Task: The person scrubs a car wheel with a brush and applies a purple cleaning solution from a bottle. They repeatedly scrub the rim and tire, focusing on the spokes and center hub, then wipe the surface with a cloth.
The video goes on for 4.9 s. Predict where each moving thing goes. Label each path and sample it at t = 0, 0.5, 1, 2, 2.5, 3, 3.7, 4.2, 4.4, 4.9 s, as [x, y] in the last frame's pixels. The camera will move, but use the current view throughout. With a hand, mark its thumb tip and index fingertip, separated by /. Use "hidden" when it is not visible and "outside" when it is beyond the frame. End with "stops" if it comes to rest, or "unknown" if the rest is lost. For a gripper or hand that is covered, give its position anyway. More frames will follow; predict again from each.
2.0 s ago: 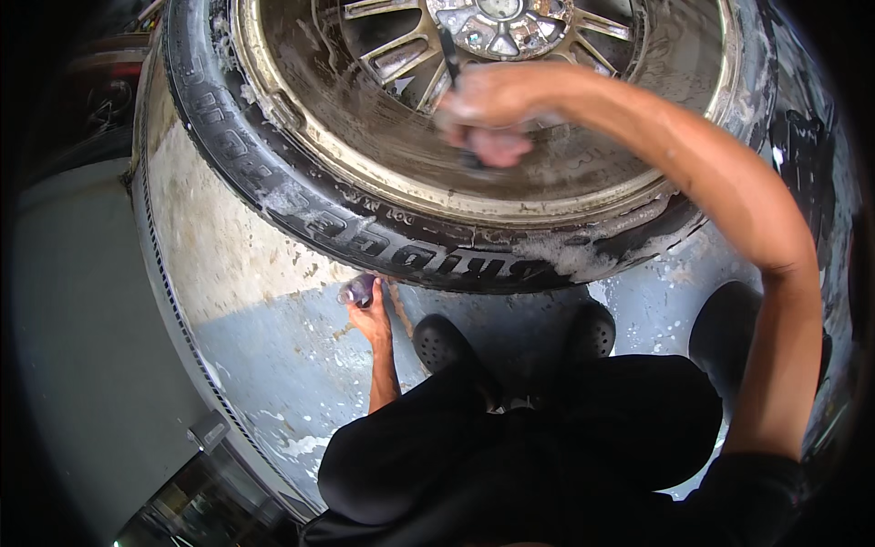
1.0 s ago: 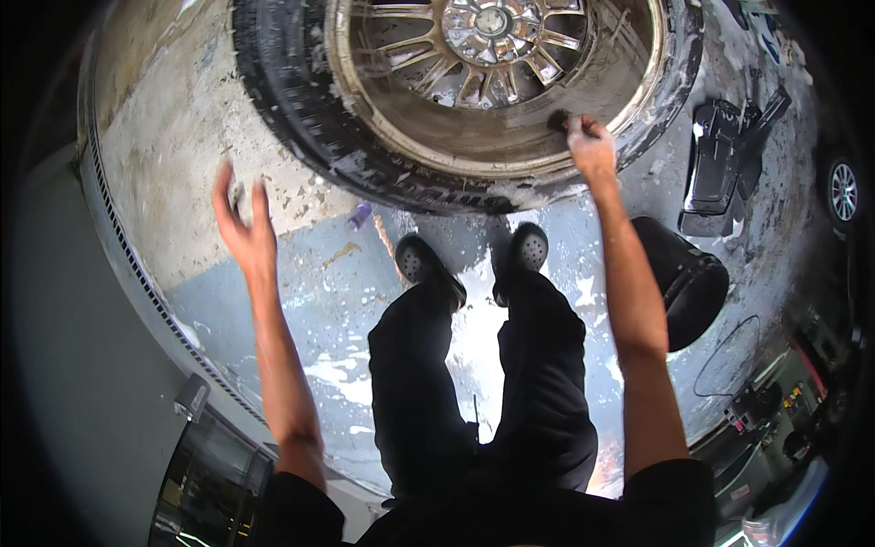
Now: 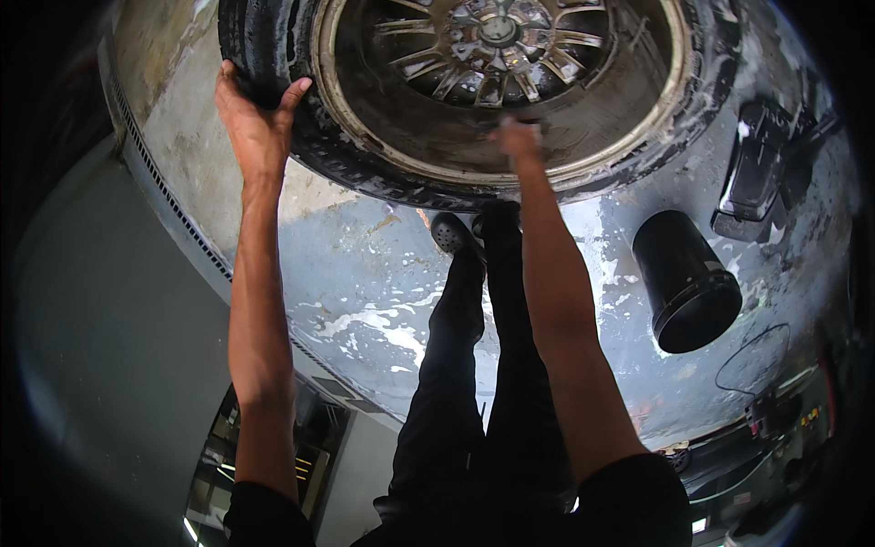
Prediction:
black detailing brush: [517, 127] [436, 91] [465, 92] [468, 112] [421, 64] [425, 75] [470, 119] [559, 114] [523, 106] [415, 87]
left hand: [308, 80]/[229, 63] [312, 75]/[232, 60] [284, 61]/[242, 62] [319, 75]/[234, 57] [316, 78]/[237, 58] [316, 81]/[236, 62] [308, 71]/[232, 54] [305, 70]/[225, 57] [299, 69]/[221, 62] [297, 85]/[232, 80]
right hand: [502, 125]/[506, 126] [434, 88]/[426, 90] [451, 85]/[455, 97] [453, 98]/[454, 105] [422, 64]/[408, 72] [421, 70]/[417, 76] [466, 126]/[459, 121] [546, 120]/[556, 107] [508, 119]/[511, 104] [395, 91]/[394, 101]

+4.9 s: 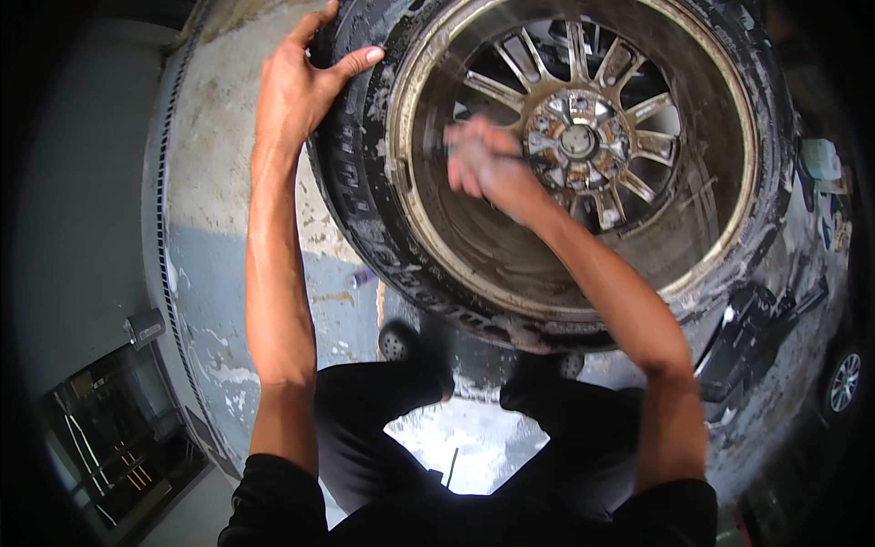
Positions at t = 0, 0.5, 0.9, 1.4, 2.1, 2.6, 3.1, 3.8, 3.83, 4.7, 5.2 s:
black detailing brush: [481, 150] [545, 34] [512, 83] [525, 134] [433, 245] [358, 255] [316, 250] [319, 236] [319, 232] [565, 35] [505, 61]
small clear bottle of purple cleaner: [361, 276] [361, 276] [361, 276] [359, 289] [346, 309] [290, 335] [259, 333] [283, 331] [286, 333] [350, 305] [349, 299]
left hand: [382, 58]/[330, 9] [379, 47]/outside [273, 199]/[268, 166] [381, 292]/[344, 270] [379, 297]/[348, 276] [318, 312]/[290, 296] [275, 303]/[257, 291] [307, 297]/[284, 291] [310, 299]/[289, 293] [366, 290]/[347, 283] [363, 281]/[347, 276]
right hand: [459, 142]/[450, 153] [549, 16]/[525, 10] [495, 65]/[480, 63] [521, 128]/[504, 122] [431, 240]/[426, 234] [353, 253]/[352, 249] [309, 251]/[310, 243] [310, 217]/[319, 241] [315, 211]/[321, 233] [577, 29]/[551, 35] [519, 54]/[499, 47]

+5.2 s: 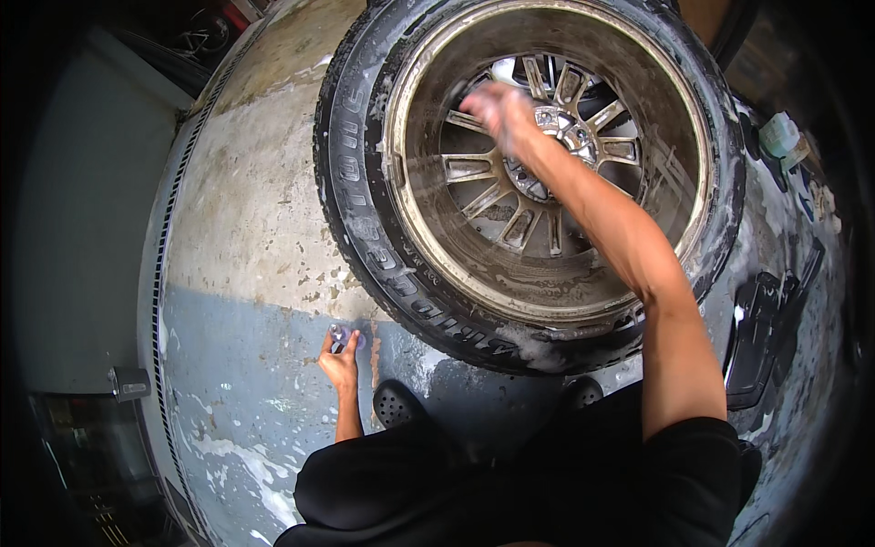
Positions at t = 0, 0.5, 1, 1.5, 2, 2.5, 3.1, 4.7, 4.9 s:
black detailing brush: [481, 98] [464, 140] [457, 145] [460, 156] [452, 129] [468, 90] [463, 144] [477, 108] [549, 67]
left hand: [358, 333]/[341, 329] [361, 333]/[345, 329] [358, 335]/[344, 330] [359, 335]/[345, 329] [365, 347]/[343, 333] [259, 330]/[233, 318] [335, 41]/[326, 20] [352, 90]/[332, 70] [364, 83]/[344, 63]
right hand: [492, 90]/[475, 88] [466, 128]/[453, 132] [467, 130]/[454, 133] [465, 141]/[451, 147] [466, 116]/[452, 120] [479, 84]/[460, 87] [446, 129]/[442, 121] [484, 81]/[476, 87] [553, 56]/[544, 54]

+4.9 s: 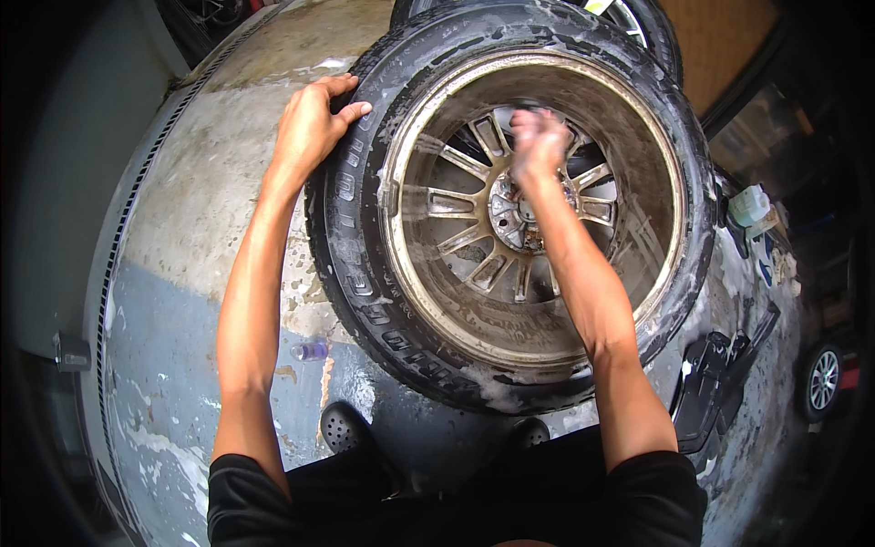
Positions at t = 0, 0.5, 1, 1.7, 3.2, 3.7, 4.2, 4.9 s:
black detailing brush: [539, 123] [468, 148] [506, 139] [622, 155] [671, 232] [675, 233] [675, 189] [595, 129]
right hand: [545, 113]/[537, 109] [472, 137]/[462, 138] [513, 138]/[506, 133] [628, 190]/[620, 174] [664, 216]/[663, 210] [668, 220]/[668, 213] [664, 187]/[667, 186] [593, 128]/[594, 116]

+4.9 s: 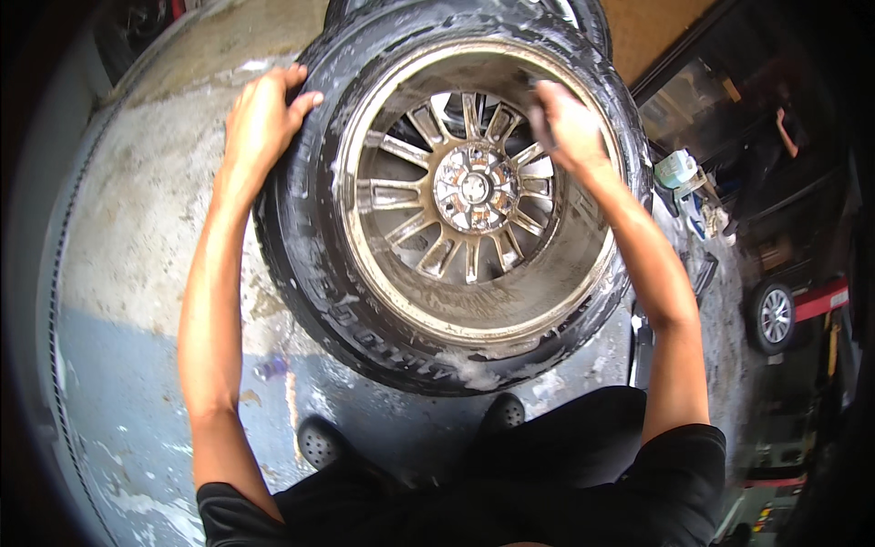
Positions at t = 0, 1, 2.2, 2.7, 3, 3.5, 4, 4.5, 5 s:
black detailing brush: [540, 109] [538, 142] [510, 168] [498, 201] [379, 246] [245, 305] [237, 302] [234, 302] [220, 257]
small clear bottle of purple cleaner: [271, 368] [271, 368] [267, 378] [266, 370] [244, 365] [172, 395] [164, 383] [166, 383] [198, 391]
left hand: [314, 96]/[296, 70] [299, 101]/[284, 74] [287, 389]/[251, 367] [276, 378]/[255, 366] [262, 368]/[231, 346] [189, 395]/[167, 367] [176, 386]/[158, 356] [190, 383]/[161, 359] [217, 381]/[192, 375]
right hand: [538, 109]/[539, 98] [528, 154]/[534, 152] [501, 170]/[504, 166] [474, 216]/[474, 217] [378, 235]/[375, 235] [244, 291]/[245, 293] [231, 289]/[243, 298] [221, 300]/[252, 304] [217, 263]/[220, 256]

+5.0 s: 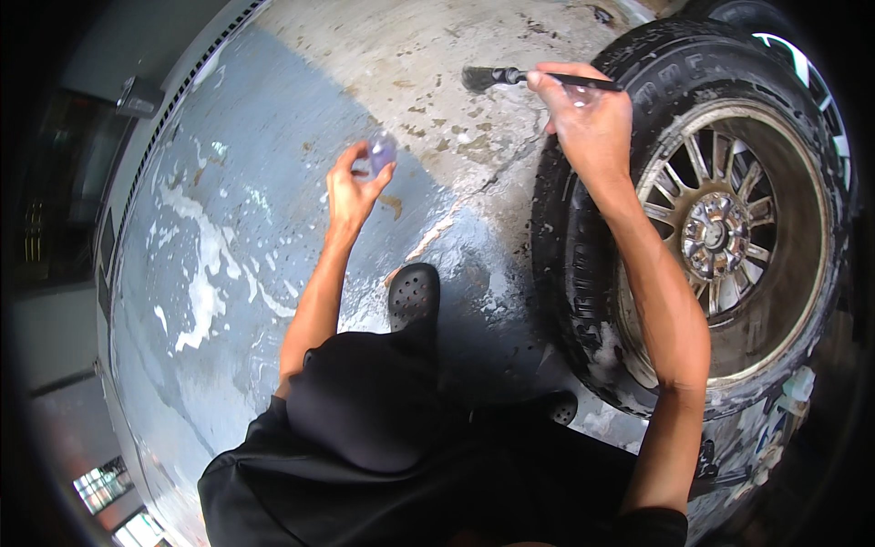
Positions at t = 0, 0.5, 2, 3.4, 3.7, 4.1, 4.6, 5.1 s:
black detailing brush: [541, 78] [799, 215] [814, 250] [764, 319] [755, 318] [758, 304] [688, 349] [777, 307]
small clear bottle of purple cleaner: [376, 156] [424, 200] [416, 187] [426, 189] stops
left hand: [392, 165]/[369, 143] [399, 207]/[383, 189] [397, 206]/[380, 190] stops
right hand: [537, 79]/[538, 77] [808, 227]/[807, 220] [803, 287]/[805, 262] [758, 321]/[756, 316] [755, 311]/[752, 309] [750, 314]/[749, 312] [689, 356]/[679, 355] [775, 310]/[771, 306]

